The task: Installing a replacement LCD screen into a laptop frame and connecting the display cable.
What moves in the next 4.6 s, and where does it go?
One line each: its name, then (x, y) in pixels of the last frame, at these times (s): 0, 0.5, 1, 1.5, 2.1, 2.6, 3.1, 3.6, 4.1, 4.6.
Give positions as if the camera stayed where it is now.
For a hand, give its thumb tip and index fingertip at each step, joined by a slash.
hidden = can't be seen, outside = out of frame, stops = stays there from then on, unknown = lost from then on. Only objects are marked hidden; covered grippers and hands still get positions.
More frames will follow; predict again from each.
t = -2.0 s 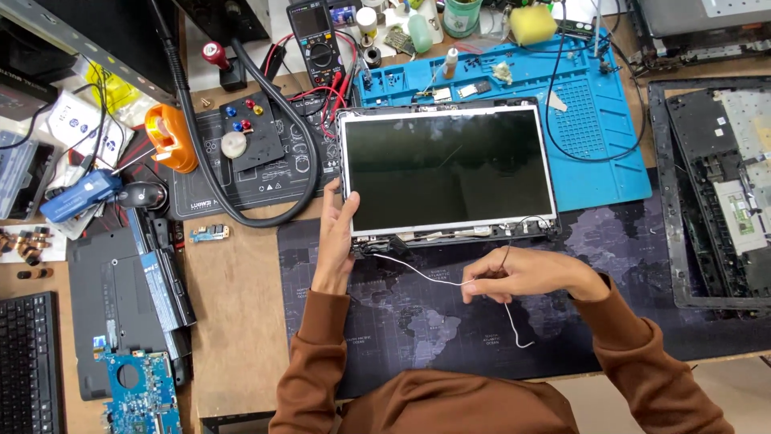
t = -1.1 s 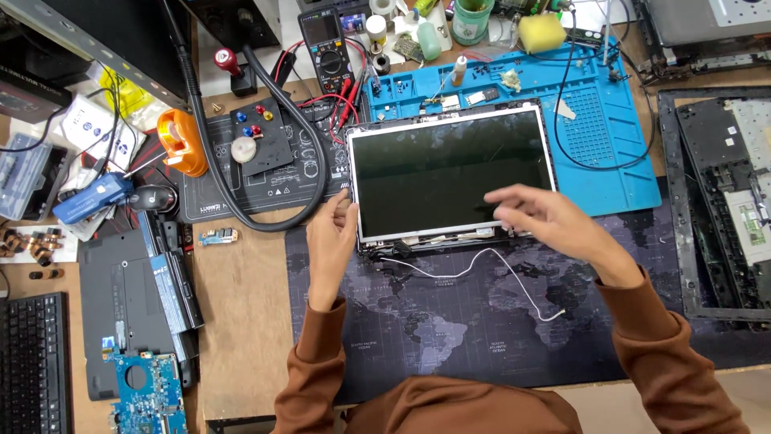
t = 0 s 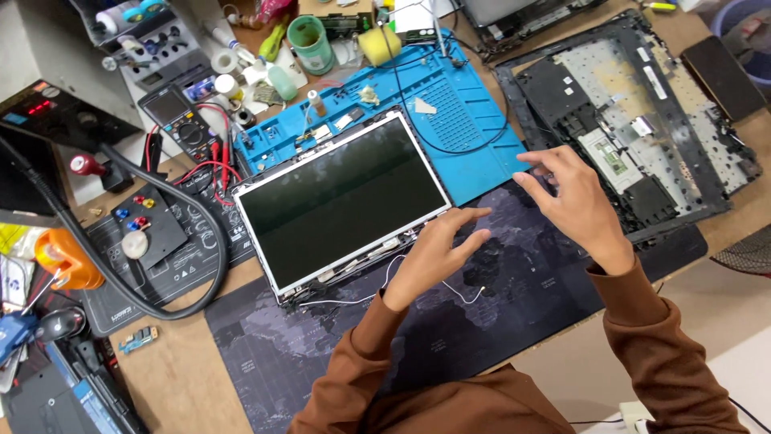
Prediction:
metal hinge with long thin bracket: (437, 29) (437, 29) (437, 29) (437, 29) (439, 22) (418, 39) (447, 73) (322, 213) (260, 251) (251, 268)
left hand: (488, 234)/(493, 211) (476, 216)/(480, 194) (442, 197)/(448, 178) (418, 194)/(428, 181) (409, 193)/(419, 180) (405, 196)/(416, 182) (370, 211)/(376, 189) (247, 254)/(252, 236) (259, 285)/(257, 263) (266, 301)/(266, 278)
right hand: (519, 177)/(519, 158) (514, 163)/(512, 145) (483, 99)/(484, 83) (504, 60)/(490, 63) (480, 53)/(481, 59) (476, 73)/(477, 74) (471, 130)/(470, 134) (366, 254)/(360, 259) (304, 296)/(300, 302) (304, 313)/(298, 318)

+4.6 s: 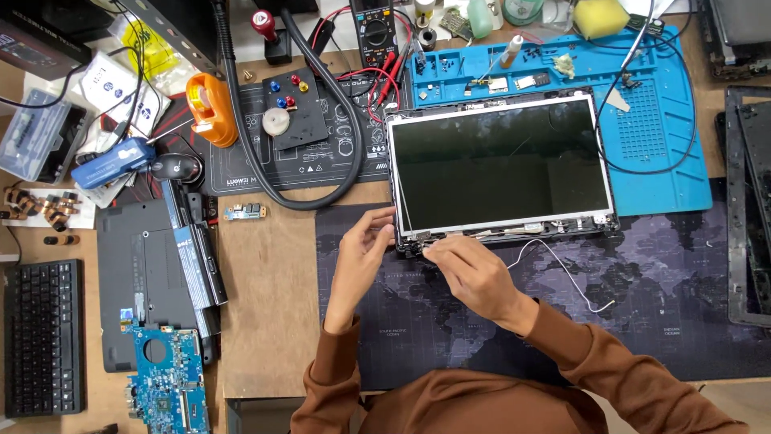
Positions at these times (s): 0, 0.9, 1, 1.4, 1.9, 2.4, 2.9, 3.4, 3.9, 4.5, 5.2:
metal hinge with long thin bracket: (400, 188) (440, 164) (444, 164) (445, 162) (447, 164) (404, 188) (397, 193) stops
left hand: (389, 226)/(396, 205) (398, 262)/(420, 247) (391, 256)/(413, 244) (384, 252)/(407, 245) (386, 247)/(411, 246) (376, 223)/(397, 222) (378, 165)/(385, 150) (394, 143)/(392, 123) (395, 143)/(393, 119) (394, 145)/(395, 124) (377, 138)/(394, 122)
right hand: (432, 254)/(426, 255) (462, 229)/(459, 229) (466, 228)/(461, 228) (467, 226)/(463, 226) (468, 227)/(463, 228) (424, 249)/(416, 253) (409, 257)/(404, 256) stops

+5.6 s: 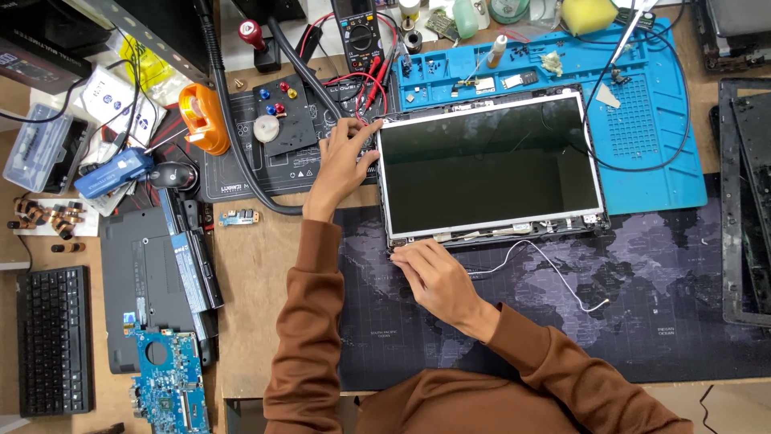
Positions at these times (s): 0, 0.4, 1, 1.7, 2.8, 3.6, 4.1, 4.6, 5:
left hand: (379, 156)/(382, 125) (381, 162)/(381, 126) (394, 193)/(389, 158) (400, 239)/(391, 195) (391, 243)/(375, 218) (401, 252)/(392, 235) stops
right hand: (398, 260)/(395, 262) (399, 261)/(394, 261) (418, 260)/(417, 247) (414, 259)/(411, 244) (416, 257)/(407, 243) (414, 267)/(413, 258) (421, 270)/(424, 271) (418, 271)/(422, 270) (411, 272)/(405, 251)

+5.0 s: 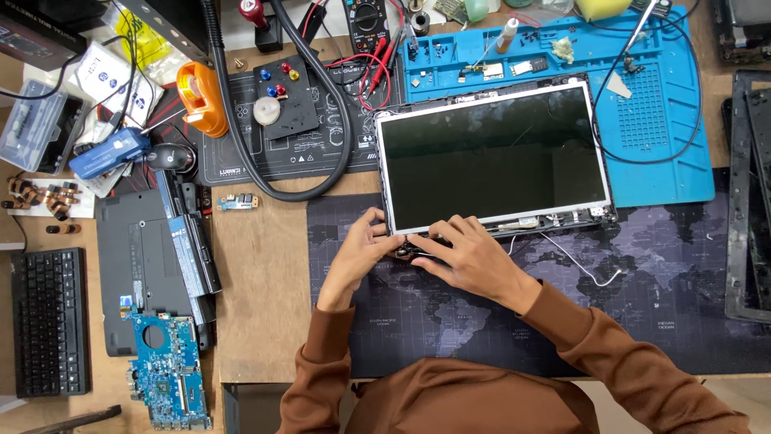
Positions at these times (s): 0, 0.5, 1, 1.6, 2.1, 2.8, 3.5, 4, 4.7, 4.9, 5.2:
metal hinge with long thin bracket: (385, 192) (386, 193) (386, 190) (386, 193) (387, 193) (403, 191) (404, 190) (401, 191) (387, 192) stops
left hand: (406, 239)/(395, 222) (402, 238)/(395, 222) (400, 234)/(395, 222) (404, 240)/(394, 223) (393, 224)/(390, 223) (411, 237)/(398, 222) (398, 241)/(397, 224) (409, 241)/(400, 220) (389, 226)/(396, 222) (394, 232)/(397, 222) (400, 236)/(398, 222)
right hand: (416, 259)/(411, 238) (417, 257)/(412, 237) (415, 258)/(411, 236) (417, 257)/(412, 240) (408, 256)/(408, 254) (440, 238)/(436, 236) (441, 241)/(438, 239) (439, 243)/(436, 241) (411, 256)/(409, 253) stops

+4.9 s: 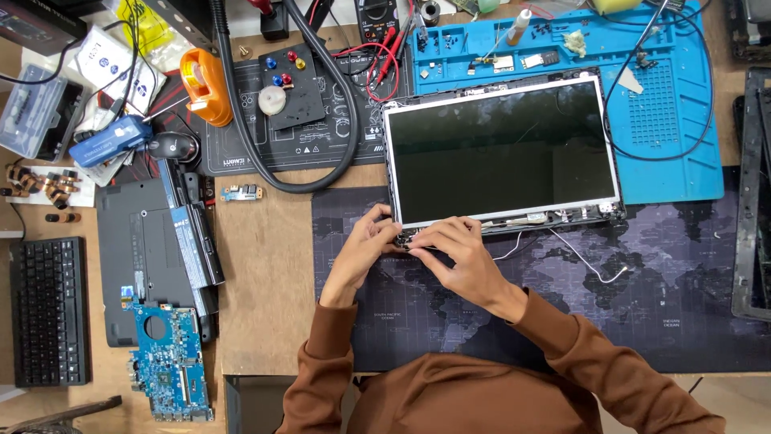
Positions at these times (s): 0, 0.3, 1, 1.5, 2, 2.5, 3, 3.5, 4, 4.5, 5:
left hand: (400, 227)/(402, 217) (406, 231)/(404, 216) (407, 231)/(403, 215) (412, 233)/(405, 214) stops
right hand: (414, 251)/(412, 248) (414, 254)/(413, 248) (419, 260)/(420, 233) (423, 260)/(422, 234) (426, 261)/(424, 234) (432, 252)/(429, 247) (431, 250)/(433, 250) (425, 247)/(426, 245) (427, 240)/(430, 244) (430, 243)/(428, 243) (426, 237)/(425, 239)

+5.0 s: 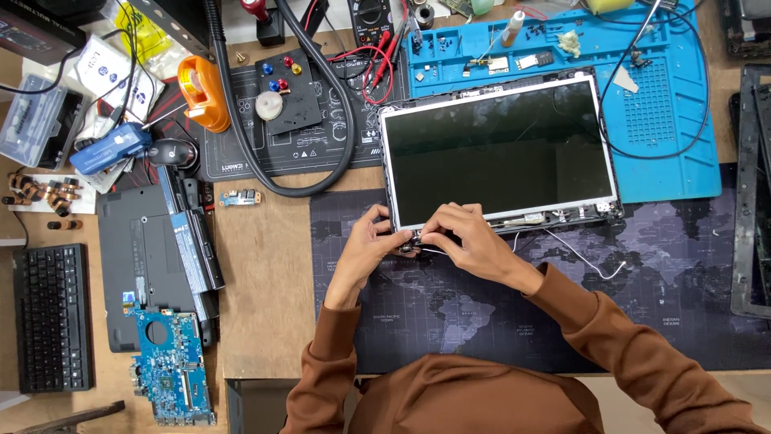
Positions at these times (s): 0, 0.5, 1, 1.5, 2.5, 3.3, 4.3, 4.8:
left hand: (415, 233)/(403, 217) (413, 232)/(402, 218) (413, 233)/(401, 219) (409, 235)/(401, 216) (411, 234)/(401, 217) (413, 234)/(403, 216) (408, 236)/(390, 227) (412, 240)/(390, 222)
right hand: (423, 238)/(422, 240) (446, 208)/(441, 216) (439, 234)/(440, 235) (431, 244)/(428, 241) (424, 247)/(420, 244) (438, 247)/(431, 240) (414, 261)/(417, 240) (416, 264)/(418, 238)

